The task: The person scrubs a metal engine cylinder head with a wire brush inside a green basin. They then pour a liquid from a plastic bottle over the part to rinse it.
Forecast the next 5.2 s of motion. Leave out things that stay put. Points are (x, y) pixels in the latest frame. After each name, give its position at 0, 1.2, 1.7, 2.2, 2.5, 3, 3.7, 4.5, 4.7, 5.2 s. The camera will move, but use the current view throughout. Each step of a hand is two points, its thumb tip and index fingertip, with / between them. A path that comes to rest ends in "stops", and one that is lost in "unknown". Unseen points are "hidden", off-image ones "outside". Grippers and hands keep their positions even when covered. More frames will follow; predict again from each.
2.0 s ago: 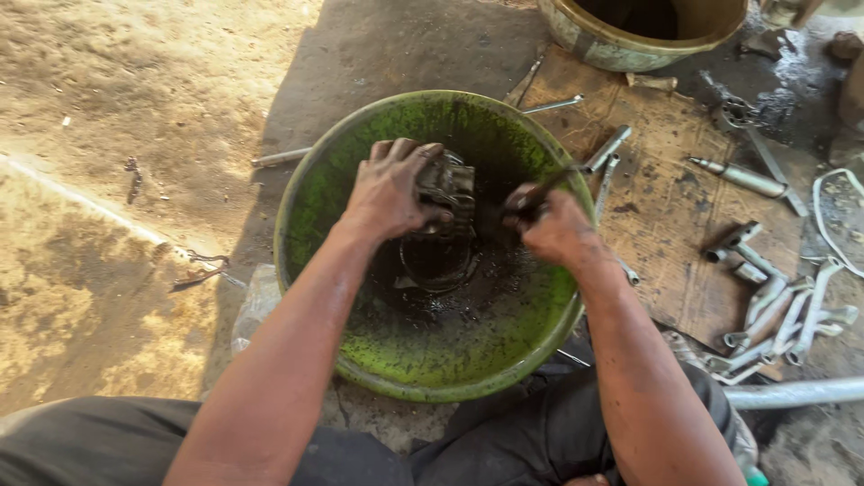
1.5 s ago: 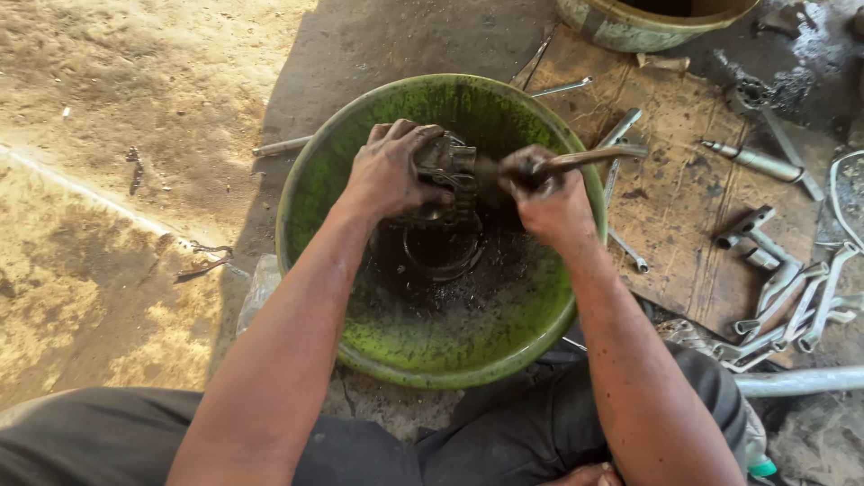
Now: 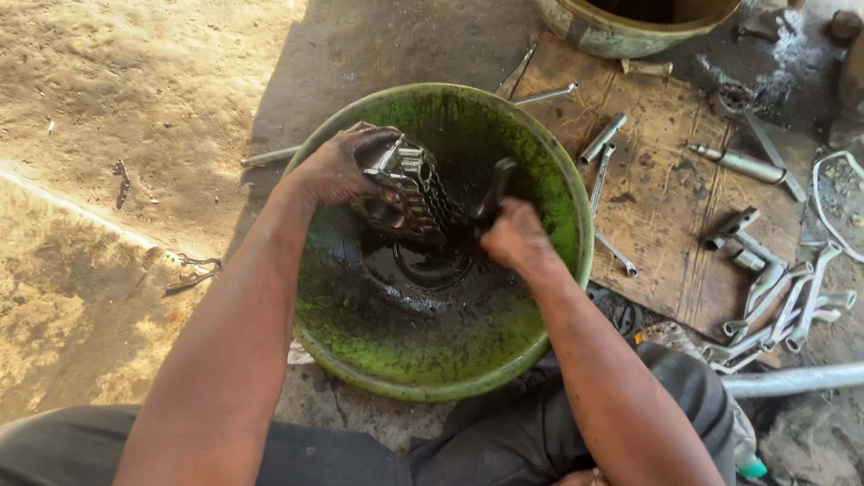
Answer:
finned metal engine cylinder: (402, 190) (400, 192) (409, 200) (416, 214) (411, 202) (416, 204) (430, 206) (427, 224) (429, 229) (435, 235)
long-handled wire brush: (490, 203) (506, 167) (489, 211) (503, 210) (527, 165) (504, 235) (512, 223) (483, 251) stops
plastic bottle with green cap: (707, 377) (707, 377) (707, 377) (707, 377) (707, 377) (707, 377) (707, 377) (738, 375) (816, 302) (697, 105)
left hand: (393, 204)/(395, 128) (392, 204)/(395, 133) (401, 204)/(394, 132) (385, 183)/(376, 192) (371, 188)/(379, 207) (375, 184)/(372, 213) (410, 209)/(400, 193) (402, 282)/(420, 241) (407, 300)/(425, 252) (486, 275)/(492, 208)
right hand: (471, 221)/(482, 204) (473, 196)/(466, 187) (477, 197)/(472, 188) (483, 234)/(474, 226) (471, 185)/(479, 175) (513, 253)/(515, 243) (531, 259)/(536, 215) (745, 365)/(727, 370) (853, 293)/(806, 277) (663, 91)/(712, 94)

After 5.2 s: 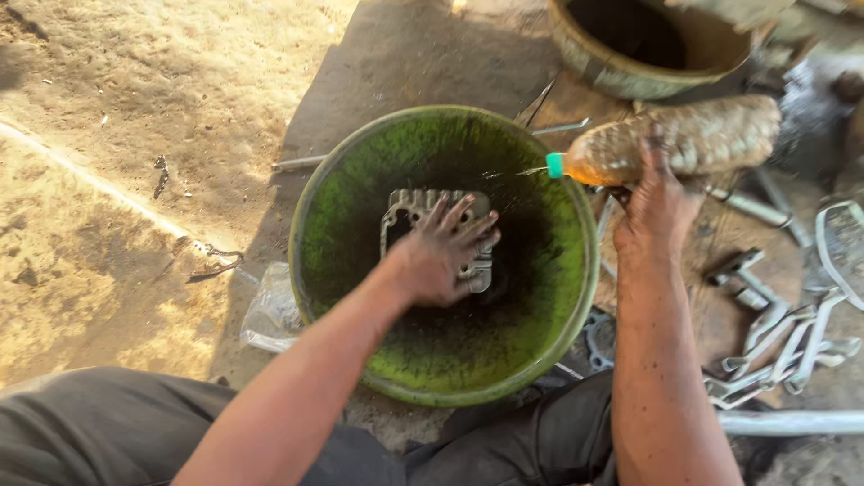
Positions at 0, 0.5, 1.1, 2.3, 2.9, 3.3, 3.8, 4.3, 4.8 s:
finned metal engine cylinder: (436, 240) (429, 229) (431, 231) (423, 220) (417, 260) (416, 265) (417, 266) (423, 265) (426, 267)
plastic bottle with green cap: (671, 140) (654, 134) (641, 127) (632, 123) (617, 125) (604, 133) (617, 134) (591, 128) (589, 129)
left hand: (480, 281)/(491, 220) (483, 246)/(464, 178) (475, 262)/(453, 205) (479, 246)/(467, 189) (448, 211)/(423, 199) (463, 242)/(436, 209) (467, 242)/(449, 216) (449, 227)/(416, 215) (431, 209)/(430, 201)
right hand: (650, 128)/(696, 135) (645, 127)/(652, 140) (635, 125)/(654, 130) (629, 118)/(646, 122) (612, 123)/(634, 123) (599, 132)/(608, 133) (605, 134)/(622, 135) (579, 133)/(598, 124) (580, 133)/(599, 122)

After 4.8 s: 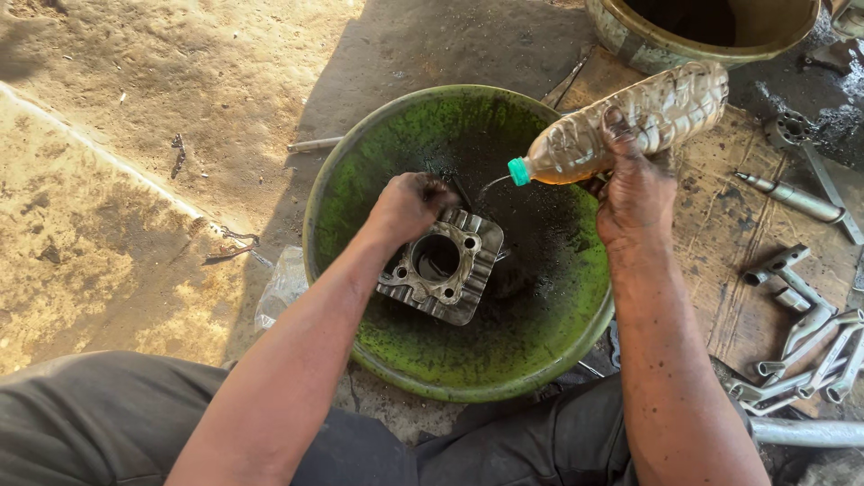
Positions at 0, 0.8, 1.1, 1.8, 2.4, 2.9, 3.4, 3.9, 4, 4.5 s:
finned metal engine cylinder: (440, 263) (452, 268) (449, 270) (455, 268) (457, 271) (459, 256) (451, 256) (450, 249) (452, 245) (447, 254)
plastic bottle with green cap: (626, 123) (652, 118) (659, 120) (622, 119) (611, 126) (612, 132) (602, 125) (604, 118) stops
left hand: (447, 202)/(446, 193) (458, 221)/(451, 205) (457, 211)/(462, 202) (447, 210)/(431, 206) (434, 243)/(412, 221) (416, 318)/(437, 268) (456, 322)/(451, 275) (456, 297)/(449, 271) (455, 289)/(458, 267) (469, 297)/(453, 284)
right hand: (613, 124)/(634, 112) (636, 119)/(666, 109) (641, 120)/(671, 115) (601, 122)/(639, 108) (586, 136)/(628, 108) (583, 151)/(611, 115) (555, 164)/(601, 107) (549, 158)/(598, 113) (551, 155)/(606, 105) (547, 161)/(605, 110)

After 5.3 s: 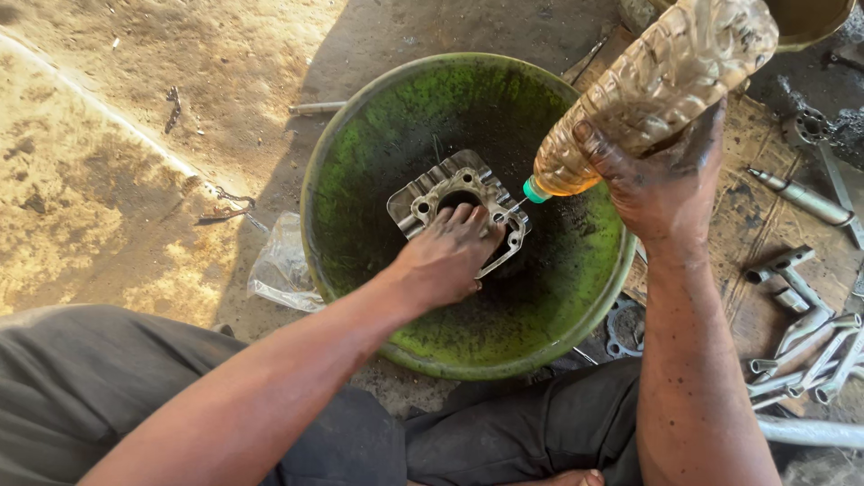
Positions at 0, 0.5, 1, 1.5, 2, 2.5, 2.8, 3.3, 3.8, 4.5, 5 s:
finned metal engine cylinder: (459, 216) (468, 220) (459, 220) (466, 224) (467, 239) (472, 231) (468, 231) (477, 231) (468, 227) stops
plastic bottle with green cap: (656, 92) (682, 93) (703, 86) (710, 75) (718, 79) (701, 77) (709, 78) (695, 81) (671, 80) (680, 81) (689, 75)
left hand: (478, 288)/(505, 220) (493, 299)/(527, 232) (495, 263)/(479, 187) (490, 257)/(493, 203) (486, 177)/(471, 172) (449, 183)/(435, 182) (457, 186)/(448, 182) (444, 187)/(433, 181) (429, 203)/(416, 182) (441, 183)/(417, 186) (474, 227)/(399, 154)
right hand: (586, 143)/(671, 90) (608, 128)/(700, 85) (622, 124)/(736, 82) (634, 123)/(758, 82) (639, 120)/(762, 77) (627, 110)/(750, 63) (639, 105)/(757, 66) (622, 116)/(740, 67) (602, 123)/(702, 70) (608, 120)/(712, 66) (612, 122)/(715, 65)

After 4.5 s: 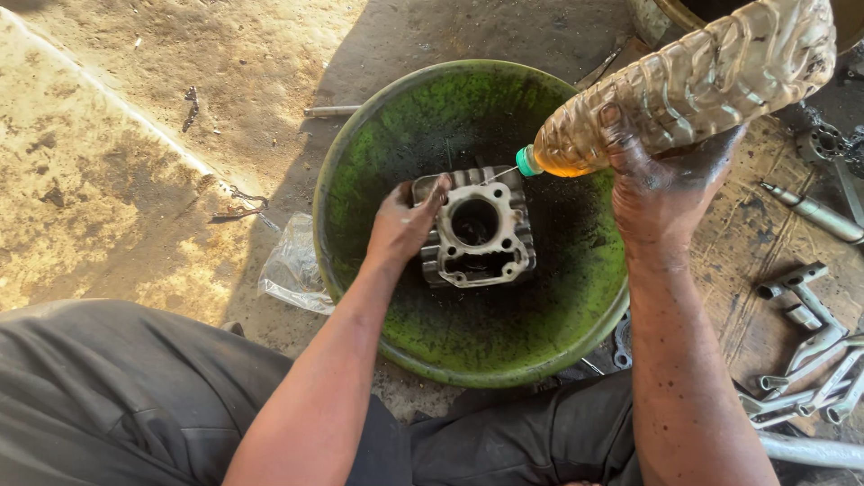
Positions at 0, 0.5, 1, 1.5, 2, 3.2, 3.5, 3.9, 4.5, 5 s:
finned metal engine cylinder: (474, 227) (468, 225) (468, 225) (479, 220) (483, 195) (474, 199) (493, 204) (504, 200) (504, 196) (496, 189)
plastic bottle with green cap: (683, 88) (692, 82) (664, 95) (721, 89) (733, 91) (704, 80) (710, 86) (710, 91) (703, 99) (689, 107)
left hand: (444, 184)/(420, 186) (475, 229)/(402, 153) (439, 205)/(416, 203) (442, 190)/(444, 188) (428, 166)/(440, 161) (455, 150)/(416, 168) (449, 149)/(436, 176) (445, 149)/(459, 166) (441, 151)/(454, 162) (441, 144)/(439, 164)
right hand: (611, 124)/(715, 74) (614, 127)/(718, 73) (601, 122)/(692, 76) (676, 97)/(772, 54) (703, 125)/(798, 75) (610, 165)/(734, 92) (622, 154)/(785, 113) (621, 154)/(786, 114) (628, 152)/(764, 104) (592, 173)/(725, 121)

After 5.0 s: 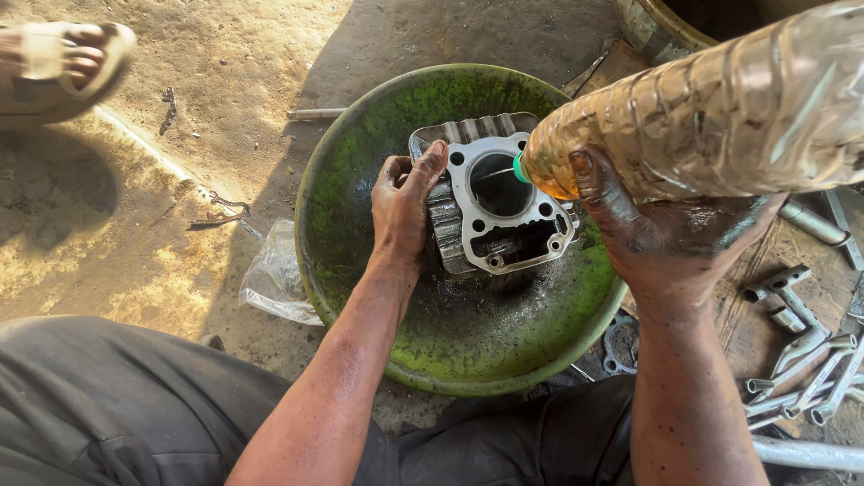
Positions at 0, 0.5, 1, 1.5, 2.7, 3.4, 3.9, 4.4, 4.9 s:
finned metal engine cylinder: (493, 194) (484, 198) (478, 179) (472, 178) (463, 172) (462, 177) (461, 207) (469, 257) (443, 277)
plastic bottle with green cap: (694, 115) (692, 117) (740, 116) (768, 143) (749, 104) (820, 94) (807, 101) (798, 104) (796, 117)
left hand: (437, 148)/(434, 168) (460, 152)/(429, 165) (401, 157)/(432, 160) (425, 180)/(458, 174) (410, 178)/(453, 183) (422, 183)/(459, 180) (425, 197)/(466, 195) (449, 225)/(479, 222) (472, 253)/(479, 219)
right hand: (592, 180)/(733, 130) (579, 196)/(735, 193) (714, 133)/(778, 106) (825, 132)/(795, 117) (719, 132)/(811, 78) (760, 131)/outside (743, 141)/(863, 84) (757, 149)/(850, 77) (757, 153)/(840, 80)

